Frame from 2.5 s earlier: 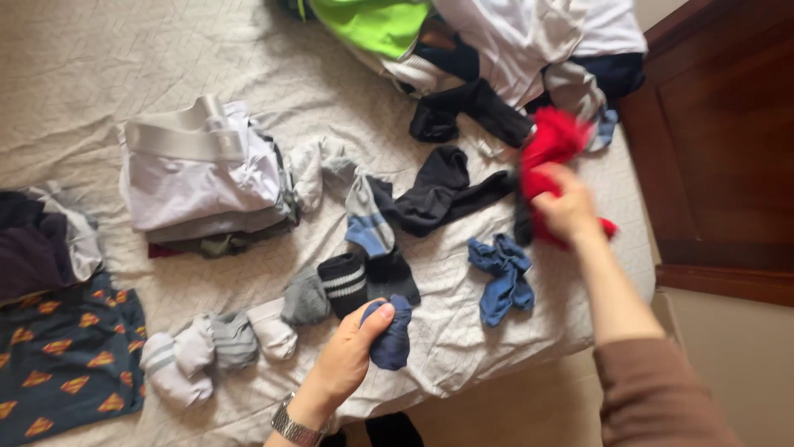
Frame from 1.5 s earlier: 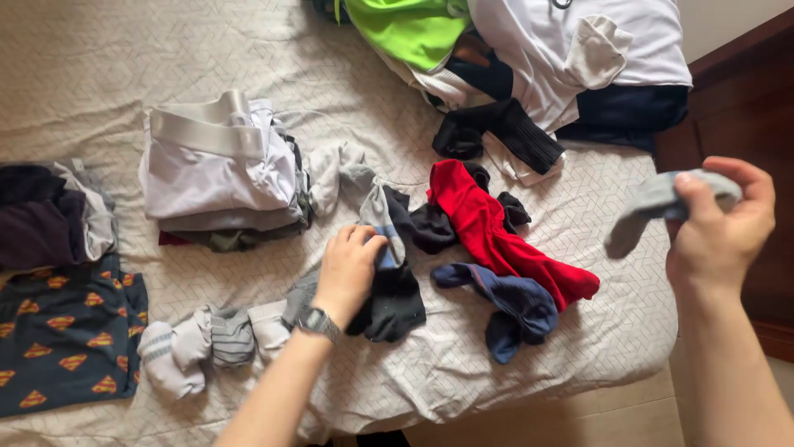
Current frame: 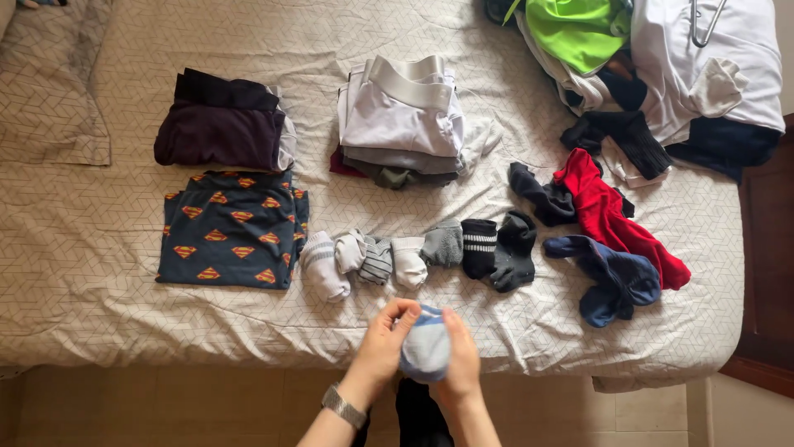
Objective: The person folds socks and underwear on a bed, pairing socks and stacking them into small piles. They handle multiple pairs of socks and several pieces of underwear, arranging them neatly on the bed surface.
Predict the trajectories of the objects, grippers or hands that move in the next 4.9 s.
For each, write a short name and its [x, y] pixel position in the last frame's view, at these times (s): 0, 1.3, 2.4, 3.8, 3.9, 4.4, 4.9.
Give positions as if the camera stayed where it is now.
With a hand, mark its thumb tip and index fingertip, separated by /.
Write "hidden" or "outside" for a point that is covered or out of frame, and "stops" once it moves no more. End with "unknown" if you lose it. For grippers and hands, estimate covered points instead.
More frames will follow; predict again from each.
gray and light blue sock: [426, 344] [455, 199] stops
gray and light blue sock: [426, 344] [455, 199] stops
white sock roll with gray bands: [324, 267] [324, 267] [326, 217] [350, 213] stops
white and lime sock roll: [351, 251] [351, 243] [348, 281] stops
gray striped sock roll: [376, 260] [376, 260] [376, 260] [350, 289] [348, 291] [263, 262] [215, 241]
plain white sock roll: [408, 261] [408, 261] [417, 247] [425, 260] [418, 256] [227, 258] [178, 248]
plain gray sock roll: [442, 245] [485, 234] [453, 238] stops
black sock roll with white stripes: [479, 247] [528, 231] [497, 236] stops
dark gray ankle sock: [514, 251] [533, 258] [527, 252] stops
left hand: [418, 310]/[422, 315] [362, 287]/[361, 260] [335, 237]/[315, 232] [363, 297]/[352, 281] [360, 296]/[348, 282] [274, 275]/[248, 261] [271, 245]/[232, 214]
right hand: [447, 312]/[433, 311] [491, 252]/[486, 223] [407, 258]/[426, 240] [453, 246]/[457, 236] [409, 276]/[425, 242] [386, 307]/[390, 278] [455, 271]/[471, 242]

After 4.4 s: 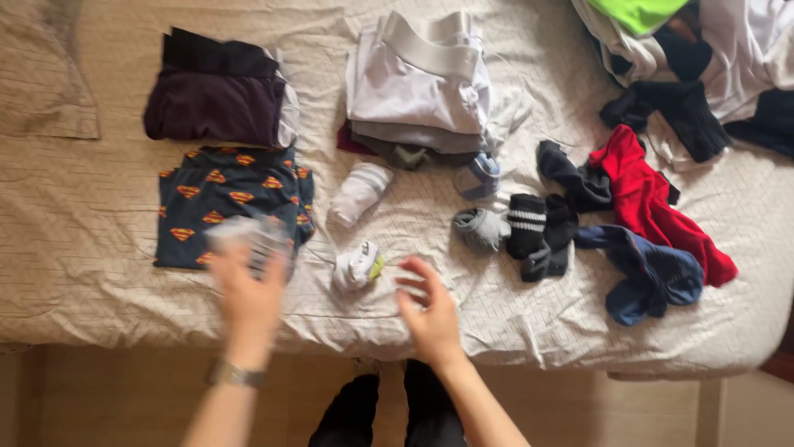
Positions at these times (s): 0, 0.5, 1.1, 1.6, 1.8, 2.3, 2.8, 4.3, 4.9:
white sock roll with gray bands: [360, 194] [360, 194] [310, 171] [227, 200] stops
white and lime sock roll: [356, 267] [356, 267] [356, 267] [356, 267] [380, 254] [408, 182] [399, 189] stops
gray striped sock roll: [267, 245] [211, 224] [205, 237] stops
plain white sock roll: [230, 238] [176, 227] stops
plain gray sock roll: [480, 228] [480, 228] [486, 234] [485, 237] [475, 225] [435, 186] stops
black sock roll with white stripes: [526, 225] [526, 225] [526, 225] [526, 225] [526, 225] [526, 225] [527, 232] [259, 205] [268, 210]
dark gray ankle sock: [555, 238] [555, 238] [555, 238] [555, 238] [555, 238] [555, 238] [555, 238] [571, 259] [558, 257]
left hand: [280, 257]/[253, 241] [276, 225]/[232, 192] [316, 198]/[287, 163] [315, 231]/[298, 192] [366, 274]/[373, 242] [412, 211]/[395, 194] [485, 273]/[482, 253] [267, 217]/[234, 194] [366, 256]/[315, 223]
right hand: [400, 294]/[405, 263] [476, 255]/[496, 224] [479, 251]/[502, 225] [485, 236]/[501, 224] [473, 225]/[489, 222] [428, 223]/[438, 192] [507, 263]/[540, 248] [568, 290]/[579, 282] [560, 286]/[570, 278]

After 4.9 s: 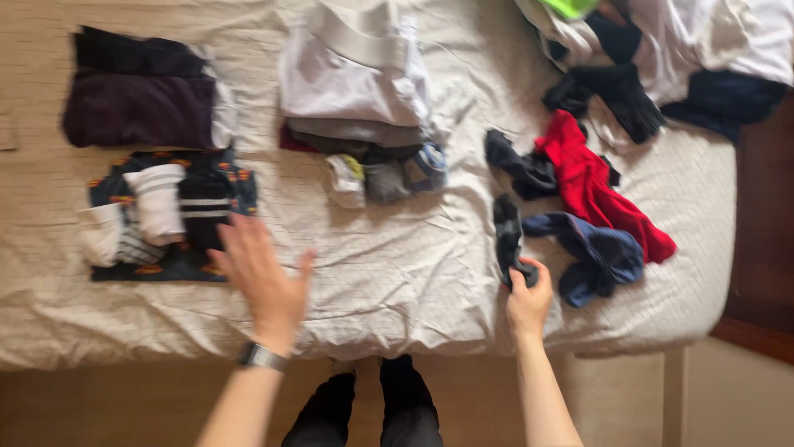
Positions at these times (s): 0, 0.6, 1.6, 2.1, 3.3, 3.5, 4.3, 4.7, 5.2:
dark gray ankle sock: [509, 240] [442, 242] [482, 236] [473, 254] [481, 257] [468, 263] stops
black ankle sock: [531, 174] [531, 174] [531, 174] [531, 174] [680, 213] [673, 271] [467, 276] [380, 307] [354, 337]
black ankle sock: [506, 155] [506, 155] [506, 155] [506, 155] [506, 155] [506, 155] [466, 276] [380, 307] [354, 337]
left hand: [314, 250]/[256, 219] [299, 267]/[258, 237] [475, 279]/[458, 237] [456, 309]/[454, 278] [472, 302]/[479, 281] [518, 236]/[516, 237] [488, 331]/[472, 308] [380, 336]/[387, 334] [324, 314]/[334, 327]
right hand: [513, 268]/[522, 259] [349, 257]/[375, 212] [502, 241]/[512, 234] [532, 217]/[551, 193] [712, 224]/[699, 200] [735, 275]/[716, 260] [488, 314]/[476, 306] [387, 329]/[390, 326] [372, 356]/[362, 356]

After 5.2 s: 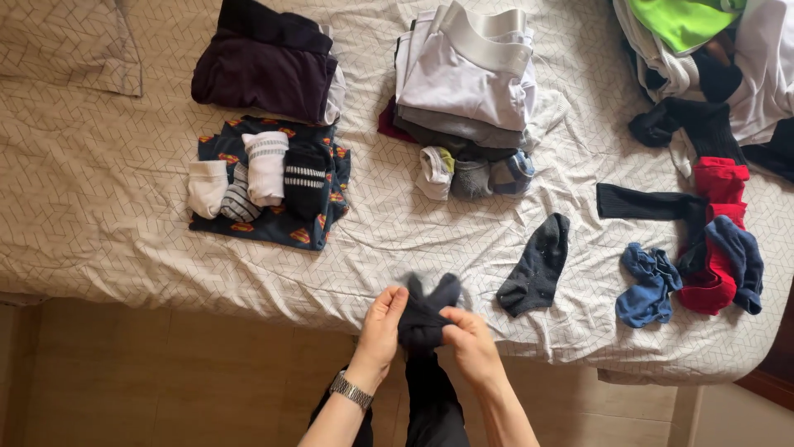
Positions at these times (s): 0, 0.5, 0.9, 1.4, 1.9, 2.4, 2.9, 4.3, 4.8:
black ankle sock: [426, 317] [442, 333] [412, 299] [390, 193] [393, 207] stops
black ankle sock: [426, 317] [444, 333] [414, 298] [391, 193] [393, 207] stops
blue ankle sock pair: [648, 284] [648, 284] [648, 284] [648, 284] [648, 284] [567, 307] [488, 311] [438, 281] [449, 328]
left hand: [403, 290]/[410, 305] [423, 288]/[426, 301] [376, 256]/[389, 253] [403, 212]/[395, 181] [484, 291]/[472, 243] [591, 304]/[587, 303] [509, 330]/[505, 304] [437, 294]/[439, 292] [426, 289]/[429, 293]
right hand: [441, 337]/[433, 336] [471, 299]/[457, 309] [441, 280]/[431, 263] [468, 252]/[484, 220] [645, 308]/[686, 317] [588, 359]/[584, 332] [507, 318]/[512, 286] [456, 315]/[458, 320] [457, 315]/[448, 304]

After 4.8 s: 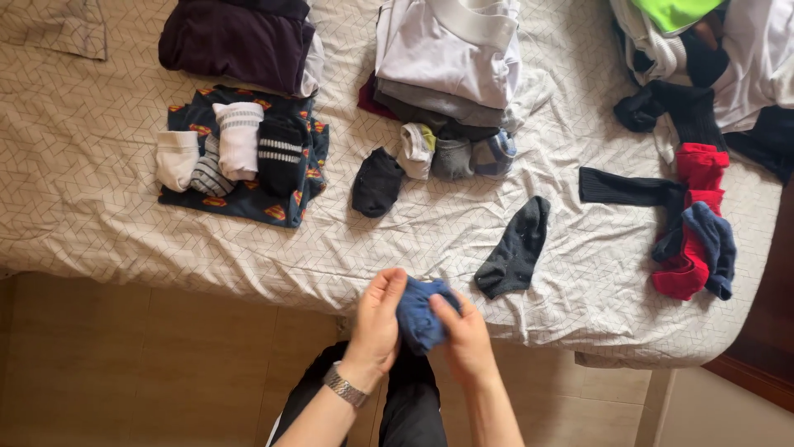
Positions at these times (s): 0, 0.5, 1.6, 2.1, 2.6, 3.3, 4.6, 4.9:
blue ankle sock pair: [424, 313] [423, 309] [411, 214] stops
long black ribbed sock: [644, 191] [644, 191] [644, 191] [649, 183] [631, 257] [460, 320] [408, 325] [404, 313]
long black ribbed sock: [670, 106] [670, 106] [670, 106] [670, 106] [653, 145] [429, 265] [410, 321] [405, 310]
left hand: [402, 273]/[405, 277] [411, 270]/[413, 272] [516, 283]/[528, 256] [599, 212]/[602, 198] [627, 158]/[619, 154] [449, 267]/[444, 259] [424, 363]/[430, 358] [398, 332]/[406, 333]
right hand: [433, 299]/[424, 289] [444, 280]/[448, 270] [652, 234]/[659, 219] [630, 184]/[639, 199] [622, 267]/[621, 253] [461, 342]/[466, 370] [423, 356]/[427, 347] [446, 326]/[443, 354]

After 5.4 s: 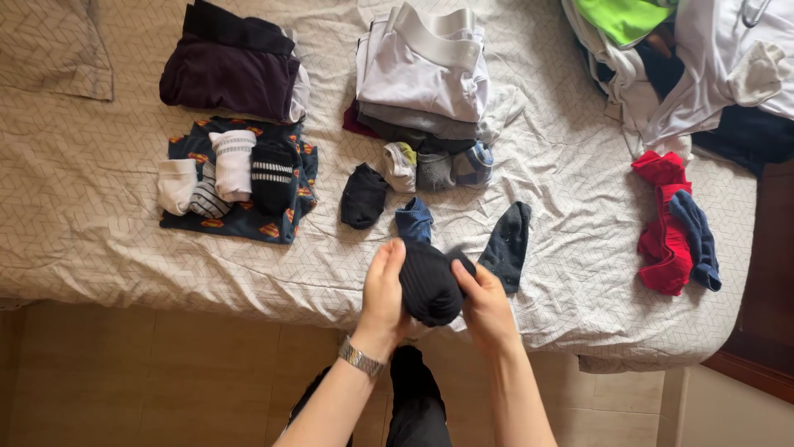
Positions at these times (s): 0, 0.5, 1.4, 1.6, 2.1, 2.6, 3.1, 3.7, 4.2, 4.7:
red underwear: [661, 223] [661, 223] [661, 223] [661, 223] [661, 223] [661, 223] [661, 223] [668, 215] [658, 354] [513, 308]
navy blue single sock: [696, 237] [696, 237] [696, 237] [696, 237] [696, 237] [696, 237] [713, 245] [597, 199] [601, 206] [601, 206]
long black ribbed sock: [431, 283] [464, 239] [384, 202] [244, 169] [194, 98] hidden hidden hidden hidden [237, 137]
long black ribbed sock: [431, 283] [464, 239] [385, 202] [243, 169] [194, 98] hidden hidden hidden hidden [237, 137]
left hand: [402, 242]/[411, 243] [430, 184]/[435, 186] [413, 207]/[388, 172] [273, 191]/[229, 165] [201, 118]/[178, 93] [470, 299]/[469, 278] [617, 282]/[612, 270] [616, 230]/[587, 224] [631, 325]/[629, 312] [455, 282]/[427, 295]
right hand: [457, 266]/[449, 270] [480, 208]/[473, 218] [390, 248]/[407, 185] [391, 268]/[407, 219] [426, 279]/[428, 256] [661, 269]/[678, 257] [751, 275]/[735, 276] [694, 259]/[697, 245] [703, 368]/[697, 296] [603, 290]/[579, 277]

